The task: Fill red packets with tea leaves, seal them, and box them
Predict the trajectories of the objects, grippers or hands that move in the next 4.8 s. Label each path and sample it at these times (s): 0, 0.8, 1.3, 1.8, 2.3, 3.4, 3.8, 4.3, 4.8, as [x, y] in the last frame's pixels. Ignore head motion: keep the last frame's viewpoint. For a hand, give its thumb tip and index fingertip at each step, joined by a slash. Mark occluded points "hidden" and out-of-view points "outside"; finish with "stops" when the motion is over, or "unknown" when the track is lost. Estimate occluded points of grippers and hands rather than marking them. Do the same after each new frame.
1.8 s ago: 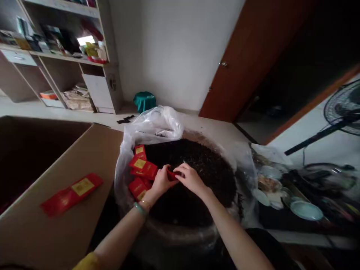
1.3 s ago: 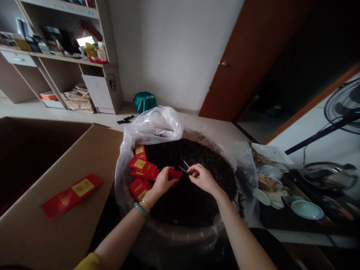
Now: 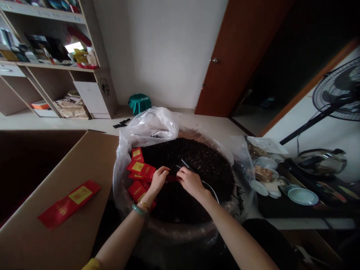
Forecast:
red tea packet with gold label: [172, 178] [174, 180] [176, 179] [177, 182] [177, 179] [172, 174] [174, 177] [175, 172] [171, 170]
left hand: [168, 171]/[171, 171] [180, 186]/[179, 175] [179, 184]/[176, 175] [178, 191]/[177, 179] [180, 187]/[177, 180] [175, 179]/[172, 166] [176, 184]/[171, 162] [178, 183]/[176, 170] [173, 176]/[172, 171]
right hand: [179, 178]/[177, 180] [181, 177]/[178, 175] [180, 168]/[176, 166] [181, 182]/[176, 181] [180, 182]/[175, 181] [186, 176]/[181, 170] [174, 183]/[173, 180] [178, 172]/[177, 169] [188, 165]/[185, 162]

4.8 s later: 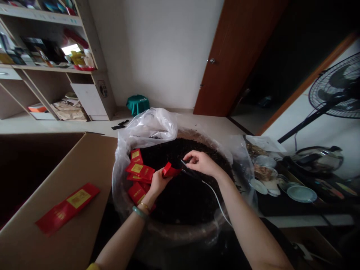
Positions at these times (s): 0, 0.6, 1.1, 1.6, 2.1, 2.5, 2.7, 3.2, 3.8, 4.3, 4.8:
red tea packet with gold label: [170, 171] [174, 175] [173, 169] [172, 169] [175, 171] [177, 175] [176, 175] [173, 179] [175, 174] [171, 174] [169, 176]
left hand: [172, 177]/[172, 172] [171, 179]/[173, 174] [174, 179]/[172, 173] [179, 181]/[175, 173] [181, 184]/[176, 176] [179, 179]/[179, 173] [179, 179]/[179, 173] [171, 169]/[172, 172] [182, 189]/[178, 183] [180, 182]/[177, 173] [175, 179]/[177, 174]
right hand: [187, 165]/[184, 162] [180, 177]/[180, 178] [187, 165]/[183, 162] [174, 167]/[176, 166] [174, 163]/[176, 159] [172, 167]/[176, 169] [172, 166]/[176, 169] [171, 167]/[173, 167] [177, 163]/[178, 168] [176, 167]/[173, 164] [177, 175]/[172, 176]

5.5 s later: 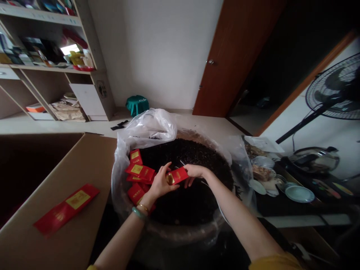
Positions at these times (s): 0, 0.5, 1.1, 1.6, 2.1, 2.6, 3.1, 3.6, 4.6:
red tea packet with gold label: [177, 176] [177, 177] [167, 172] [170, 170] [172, 173] [174, 171] [176, 183] [170, 181] [170, 187]
black corded heat sealer: [191, 176] [191, 176] [191, 176] [191, 176] [191, 176] [191, 176] [191, 176] [186, 169] [177, 171]
left hand: [178, 185]/[171, 163] [174, 183]/[173, 167] [169, 174]/[163, 159] [175, 178]/[161, 158] [179, 180]/[174, 172] [181, 186]/[176, 177] [171, 170]/[171, 172] [175, 176]/[174, 173] [177, 179]/[176, 180]
right hand: [183, 181]/[176, 179] [177, 178]/[175, 178] [181, 166]/[182, 163] [169, 165]/[169, 164] [169, 167]/[171, 164] [173, 162]/[176, 166] [173, 169]/[174, 173] [188, 167]/[185, 162] [177, 179]/[173, 169]

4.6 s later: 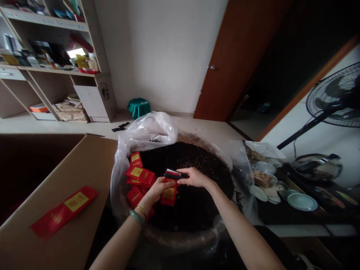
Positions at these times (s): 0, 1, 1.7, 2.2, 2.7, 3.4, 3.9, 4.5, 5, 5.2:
red tea packet with gold label: [169, 191] [169, 191] [168, 188] [170, 191] [172, 173] [138, 159] stops
black corded heat sealer: [177, 175] [176, 174] [185, 167] [189, 175] stops
red tea packet with gold label: hidden hidden hidden hidden hidden [140, 200] [160, 206] [173, 183] [172, 189] [173, 191]
red tea packet with gold label: hidden hidden hidden hidden hidden hidden hidden [137, 188] [155, 175] [154, 177]
left hand: [177, 183]/[176, 184] [176, 182]/[177, 183] [173, 175]/[171, 176] [171, 173]/[171, 180] [161, 173]/[162, 167] unknown
right hand: [177, 183]/[173, 173] [177, 179]/[174, 176] [184, 173]/[184, 166] [172, 176]/[172, 175] [182, 166]/[182, 167] unknown

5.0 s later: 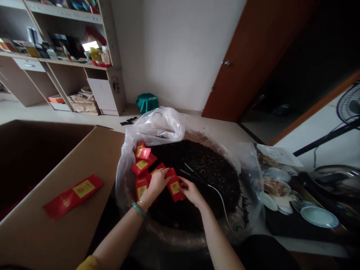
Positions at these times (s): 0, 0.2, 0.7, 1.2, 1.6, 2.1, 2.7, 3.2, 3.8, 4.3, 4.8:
red tea packet with gold label: [175, 186] [175, 188] [175, 190] [174, 195] [174, 190] [172, 191] [179, 177] [179, 178] [178, 179] [178, 178] [174, 174]
red tea packet with gold label: hidden [182, 200] [180, 210] stops
left hand: [169, 177]/[170, 169] [170, 179]/[170, 172] [169, 181]/[173, 175] [176, 187]/[176, 182] [175, 182]/[170, 185] [175, 182]/[178, 182] [173, 172]/[173, 177] [174, 183]/[177, 167] [172, 182]/[179, 172] [172, 182]/[179, 170] [173, 179]/[173, 169]
right hand: [177, 188]/[176, 177] [177, 188]/[176, 178] [178, 188]/[173, 179] [179, 183]/[179, 186] [183, 180]/[182, 170] [180, 180]/[178, 183] [184, 178]/[184, 182] [183, 177]/[179, 175] [181, 176]/[176, 175] [181, 169]/[171, 175] [184, 159]/[176, 170]

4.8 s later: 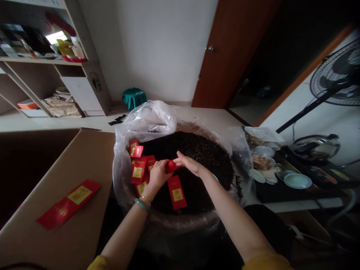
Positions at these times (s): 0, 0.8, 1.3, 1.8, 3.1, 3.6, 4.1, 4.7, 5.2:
right hand: [178, 150]/[173, 161] [183, 187]/[176, 176] [186, 183]/[183, 179] [168, 178]/[165, 170] [174, 162]/[171, 154] [173, 164]/[171, 161] [172, 165]/[166, 160] [172, 179]/[169, 177] [175, 167]/[170, 168]

